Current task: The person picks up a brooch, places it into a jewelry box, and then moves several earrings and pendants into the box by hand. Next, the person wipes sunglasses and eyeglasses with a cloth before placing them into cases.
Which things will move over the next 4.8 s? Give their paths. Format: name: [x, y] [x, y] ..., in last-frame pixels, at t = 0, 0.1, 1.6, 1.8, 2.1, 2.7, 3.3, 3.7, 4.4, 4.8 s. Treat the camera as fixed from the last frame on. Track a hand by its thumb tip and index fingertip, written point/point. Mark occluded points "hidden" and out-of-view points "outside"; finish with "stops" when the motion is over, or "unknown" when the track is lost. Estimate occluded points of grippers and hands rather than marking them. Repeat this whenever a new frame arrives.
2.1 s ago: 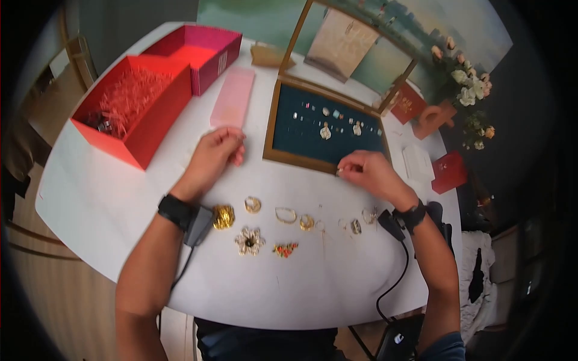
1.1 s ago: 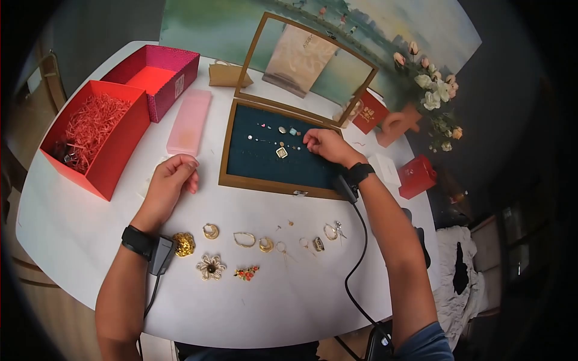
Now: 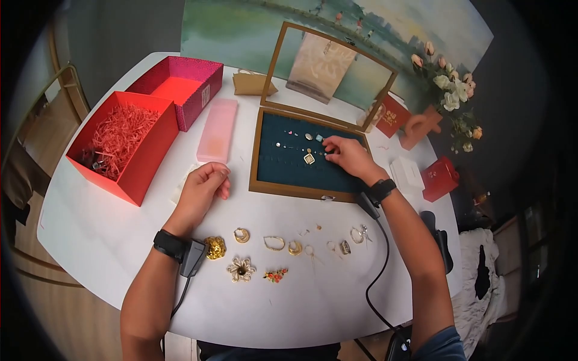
small silver stud earring: hidden hidden hidden hidden hidden hidden hidden hidden [323, 140] [318, 227]
right hand: [331, 154]/[328, 145] [329, 155]/[325, 146] [325, 218]/[322, 209] [316, 227]/[312, 218] [335, 211]/[329, 201] [338, 236]/[332, 229] [323, 240]/[320, 234] [328, 165]/[326, 155] [326, 151]/[326, 144] [328, 230]/[323, 223]

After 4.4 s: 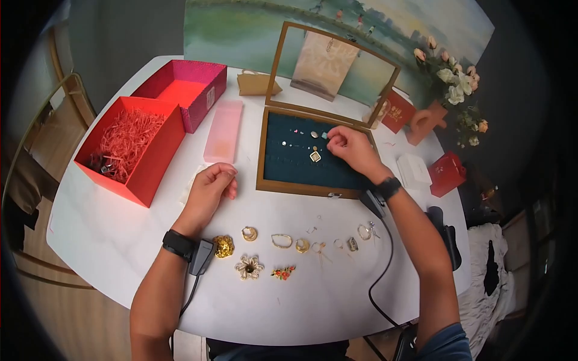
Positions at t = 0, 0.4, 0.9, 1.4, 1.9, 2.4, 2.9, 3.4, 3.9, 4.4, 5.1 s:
diamond-shaped gold and white drop earring: [315, 156] [315, 156] [315, 156] [315, 156] [315, 156] [315, 156] [315, 156] [314, 155] [318, 146] [347, 218] [347, 218]
small silver stud earring: [328, 138] [325, 224] stops
right hand: [331, 148]/[331, 141] [335, 227]/[330, 220] [324, 149]/[322, 141] [323, 147]/[320, 141] [321, 152]/[316, 144] [332, 141]/[330, 138] [344, 228]/[342, 223] [316, 156]/[318, 148] [314, 150]/[318, 144] [348, 223]/[344, 219] [355, 218]/[350, 209]

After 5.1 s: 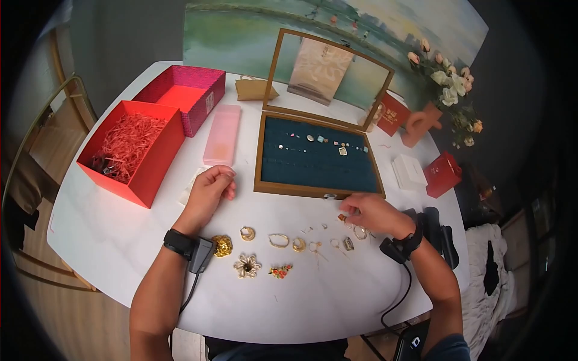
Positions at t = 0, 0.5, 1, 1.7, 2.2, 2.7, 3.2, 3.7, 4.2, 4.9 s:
right hand: [350, 218]/[345, 209] [307, 151]/[303, 141] [308, 141]/[308, 138] [319, 189]/[313, 185] [291, 152]/[285, 142] [291, 139]/[288, 138] [295, 216]/[290, 213] [296, 152]/[288, 141] [294, 141]/[290, 137] [286, 195]/[279, 188]

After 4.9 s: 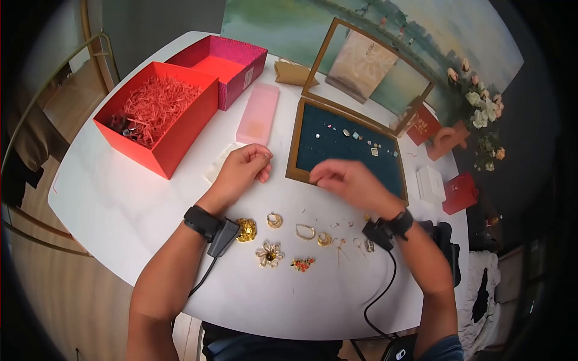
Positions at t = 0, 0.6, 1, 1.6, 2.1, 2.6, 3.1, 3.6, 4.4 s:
round white stud earring: [318, 135] [318, 135] [318, 135] [318, 135] [313, 133] [311, 180] [320, 214] stops
right hand: [322, 186]/[316, 178] [336, 145]/[332, 137] [337, 134]/[337, 129] [305, 195]/[303, 191] [318, 136]/[315, 128] [319, 183]/[315, 176] [348, 131]/[346, 121] [328, 128]/[327, 123] [336, 122]/[333, 117]

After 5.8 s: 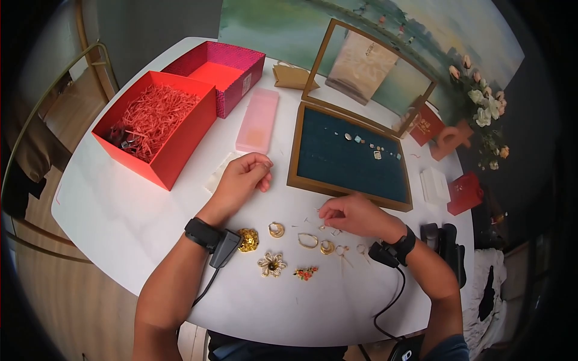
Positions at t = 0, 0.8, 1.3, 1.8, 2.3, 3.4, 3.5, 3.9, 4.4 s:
right hand: [329, 223]/[326, 218] [328, 126]/[326, 122] [331, 201]/[327, 196] [327, 222]/[324, 217] [326, 215]/[325, 209] [347, 126]/[345, 120] [347, 135]/[344, 129] [340, 221]/[337, 216] [350, 139]/[349, 127]

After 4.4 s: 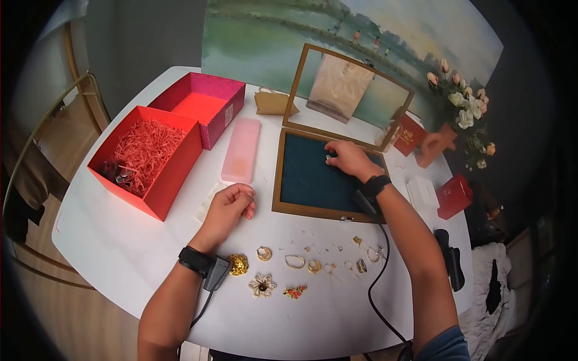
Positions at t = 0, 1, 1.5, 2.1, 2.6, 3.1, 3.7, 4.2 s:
oval silver stone earring: [328, 158] [325, 232] [325, 232] [325, 232] [325, 232] [325, 232] hidden hidden
square turquoise earring: [339, 160] [339, 160] [338, 147] [273, 238] stops
right hand: [331, 160]/[329, 148] [346, 175]/[344, 163] [337, 154]/[336, 146] [346, 164]/[344, 154] [347, 155]/[344, 150] [334, 243]/[330, 236] [310, 250]/[309, 242] [312, 247]/[310, 242]

